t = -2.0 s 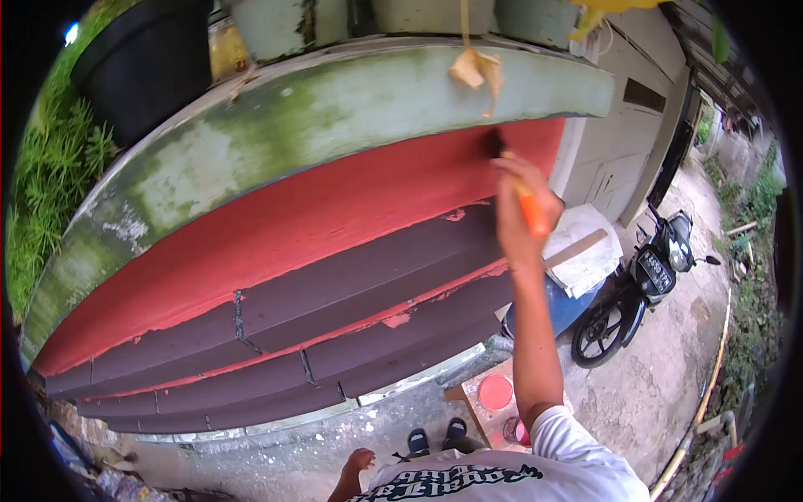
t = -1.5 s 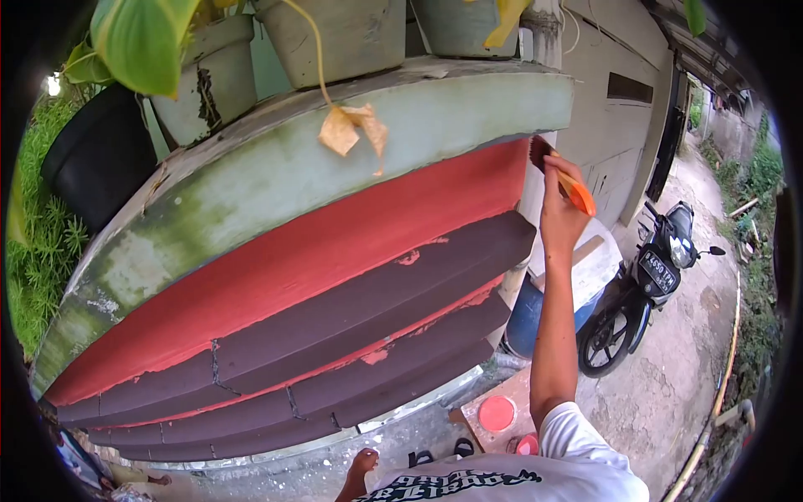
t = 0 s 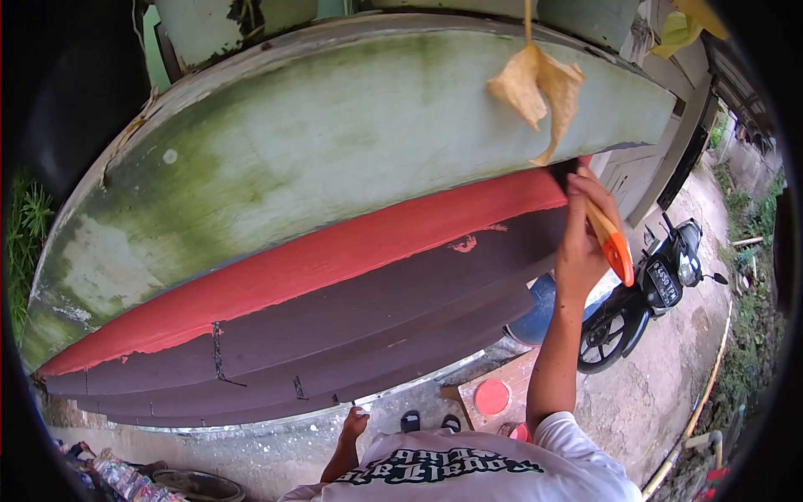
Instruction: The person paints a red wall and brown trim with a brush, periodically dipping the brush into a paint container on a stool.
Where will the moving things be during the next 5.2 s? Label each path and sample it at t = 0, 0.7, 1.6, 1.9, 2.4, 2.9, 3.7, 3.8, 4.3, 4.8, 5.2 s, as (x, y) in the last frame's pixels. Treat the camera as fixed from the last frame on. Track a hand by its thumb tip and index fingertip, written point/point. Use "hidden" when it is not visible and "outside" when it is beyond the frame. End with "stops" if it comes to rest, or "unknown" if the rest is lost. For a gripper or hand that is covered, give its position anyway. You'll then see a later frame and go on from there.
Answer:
paintbrush with orange-tipped wooden handle: (595, 216) (547, 230) (558, 229) (467, 275) (474, 284) (556, 231) (558, 227) (603, 213) (543, 233) (555, 229) (583, 220)
left hand: (369, 413)/(360, 405) (365, 415)/(365, 418) (364, 413)/(364, 416) (364, 415)/(364, 418) (360, 412)/(361, 414) (361, 417)/(360, 419) (370, 421)/(370, 423) (370, 421)/(370, 423) (373, 418)/(373, 421) (373, 425)/(375, 426) (379, 432)/(379, 431)
right hand: (576, 188)/(572, 178) (517, 203)/(511, 190) (537, 198)/(535, 192) (432, 245)/(423, 240) (445, 235)/(432, 216) (514, 194)/(513, 184) (513, 191)/(515, 187) (576, 170)/(577, 165) (510, 208)/(504, 197) (522, 197)/(512, 183) (566, 200)/(560, 196)

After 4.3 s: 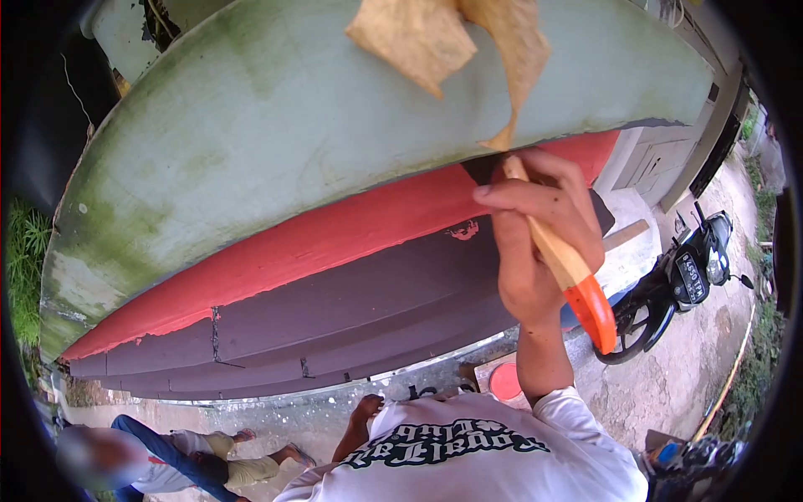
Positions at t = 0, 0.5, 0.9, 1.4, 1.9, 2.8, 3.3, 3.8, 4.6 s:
paintbrush with orange-tipped wooden handle: (540, 233) (560, 226) (602, 213) (489, 269) (634, 281) (498, 445) (521, 454) (528, 465) (549, 438)
left hand: (384, 396)/(385, 398) (384, 403)/(386, 404) (389, 410)/(390, 410) (390, 418)/(389, 421) (393, 444)/(394, 444) outside outside outside outside
right hand: (501, 198)/(487, 186) (520, 183)/(505, 166) (583, 187)/(575, 181) (469, 263)/(454, 264) (630, 266)/(630, 260) (497, 446)/(506, 419) (524, 453)/(527, 433) (526, 463)/(529, 453) (545, 438)/(544, 434)

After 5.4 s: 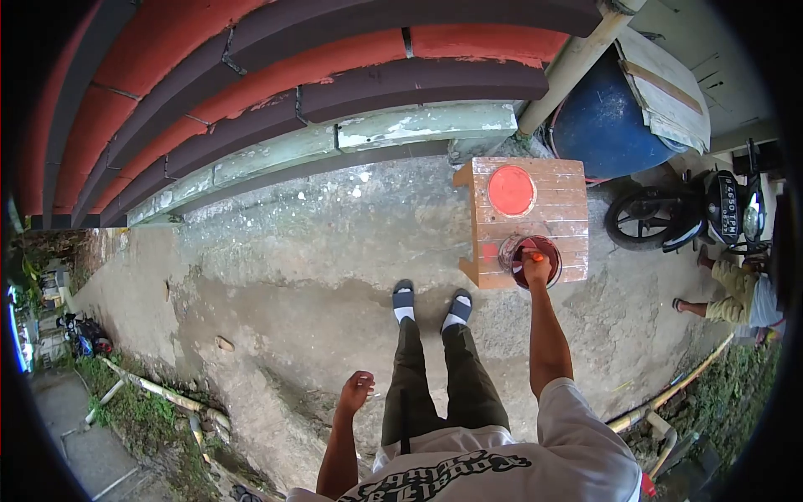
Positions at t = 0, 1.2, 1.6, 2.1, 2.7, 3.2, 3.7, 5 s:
paintbrush with orange-tipped wooden handle: (533, 255) (549, 293) (549, 291) (565, 227) (561, 95) (555, 84) (545, 79) (523, 78)
left hand: (370, 379)/(372, 378) (338, 19)/(330, 23) outside outside stops
right hand: (524, 251)/(526, 250) (565, 296)/(553, 287) (566, 300)/(553, 293) (577, 233)/(569, 221) (563, 82)/(566, 85) (559, 74)/(562, 79) (546, 67)/(549, 69) (525, 64)/(527, 64)

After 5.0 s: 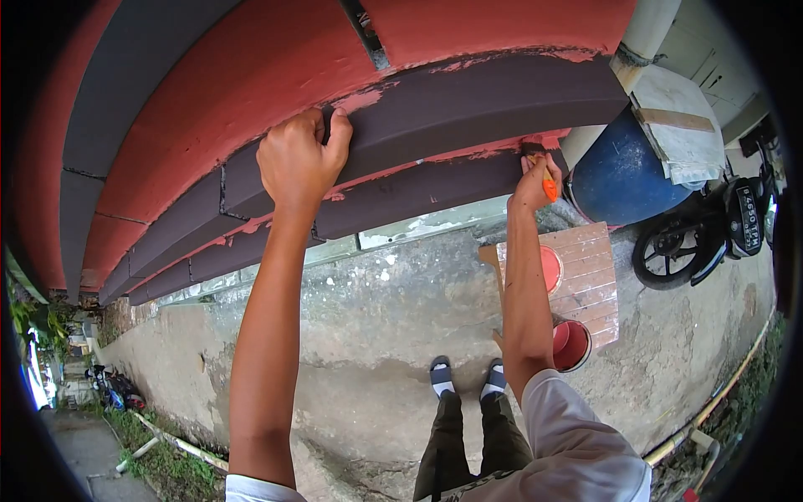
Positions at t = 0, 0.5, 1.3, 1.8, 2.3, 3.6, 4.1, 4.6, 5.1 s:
paintbrush with orange-tipped wooden handle: (542, 172) (519, 179) (474, 188) (466, 192) (459, 193) (512, 185) (469, 188) (457, 194) (528, 181)
right hand: (542, 156)/(544, 153) (517, 162)/(519, 157) (474, 172)/(475, 167) (464, 176)/(466, 168) (455, 178)/(456, 170) (506, 176)/(515, 165) (466, 186)/(467, 182) (451, 192)/(452, 189) (527, 165)/(528, 164)

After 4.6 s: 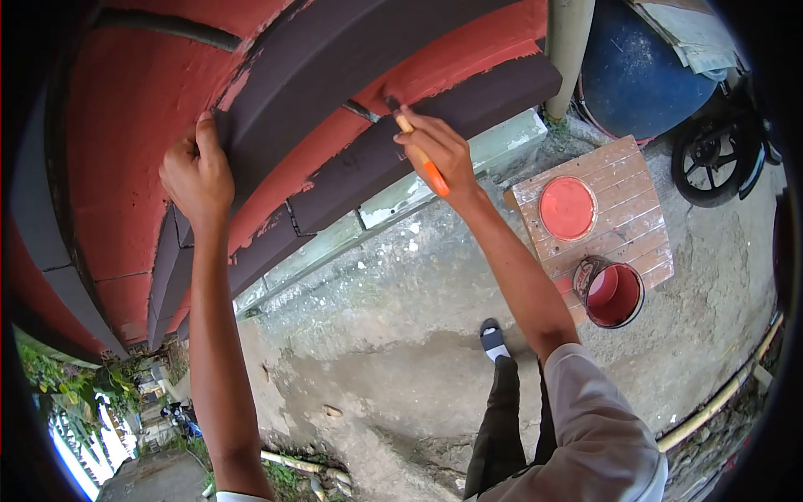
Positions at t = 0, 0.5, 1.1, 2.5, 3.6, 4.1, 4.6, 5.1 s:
paintbrush with orange-tipped wooden handle: (414, 142) (506, 99) (431, 124) (436, 103) (424, 120) (439, 110) (515, 74) (542, 57)
left hand: (204, 111)/(204, 157) (202, 111)/(203, 155) (204, 111)/(207, 143) (193, 115)/(183, 125) (375, 156)/(365, 167) (366, 147)/(361, 160) stops
right hand: (408, 142)/(404, 138) (496, 80)/(497, 77) (416, 114)/(416, 103) (429, 100)/(422, 93) (415, 115)/(407, 111) (419, 105)/(411, 102) (501, 55)/(495, 50) (529, 47)/(521, 41)

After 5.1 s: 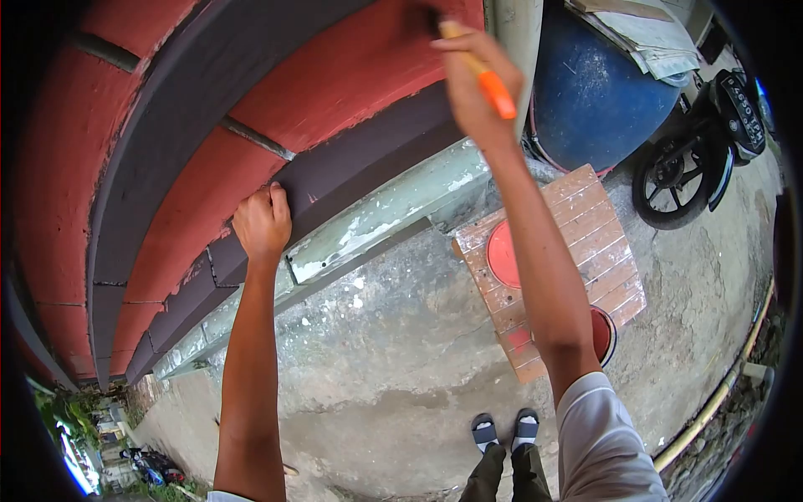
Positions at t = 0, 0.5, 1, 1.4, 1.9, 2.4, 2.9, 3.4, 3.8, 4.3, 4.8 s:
paintbrush with orange-tipped wooden handle: (468, 59) (455, 75) (335, 156) (313, 189) (336, 167) (305, 193) (324, 166) (322, 172) (473, 227) (508, 384) (550, 436)
left hand: (277, 184)/(274, 202) (277, 183)/(276, 203) (272, 183)/(272, 197) (270, 183)/(270, 194) (270, 183)/(271, 195) (272, 184)/(272, 195) (271, 183)/(271, 194) (272, 183)/(272, 193) (270, 183)/(270, 194) (268, 182)/(268, 189) (295, 245)/(272, 221)
right hand: (451, 49)/(442, 44) (443, 75)/(436, 71) (326, 159)/(321, 158) (304, 189)/(298, 192) (321, 169)/(316, 169) (307, 195)/(300, 196) (312, 159)/(305, 162) (313, 173)/(306, 170) (463, 220)/(472, 212) (511, 382)/(513, 376) (559, 433)/(549, 425)

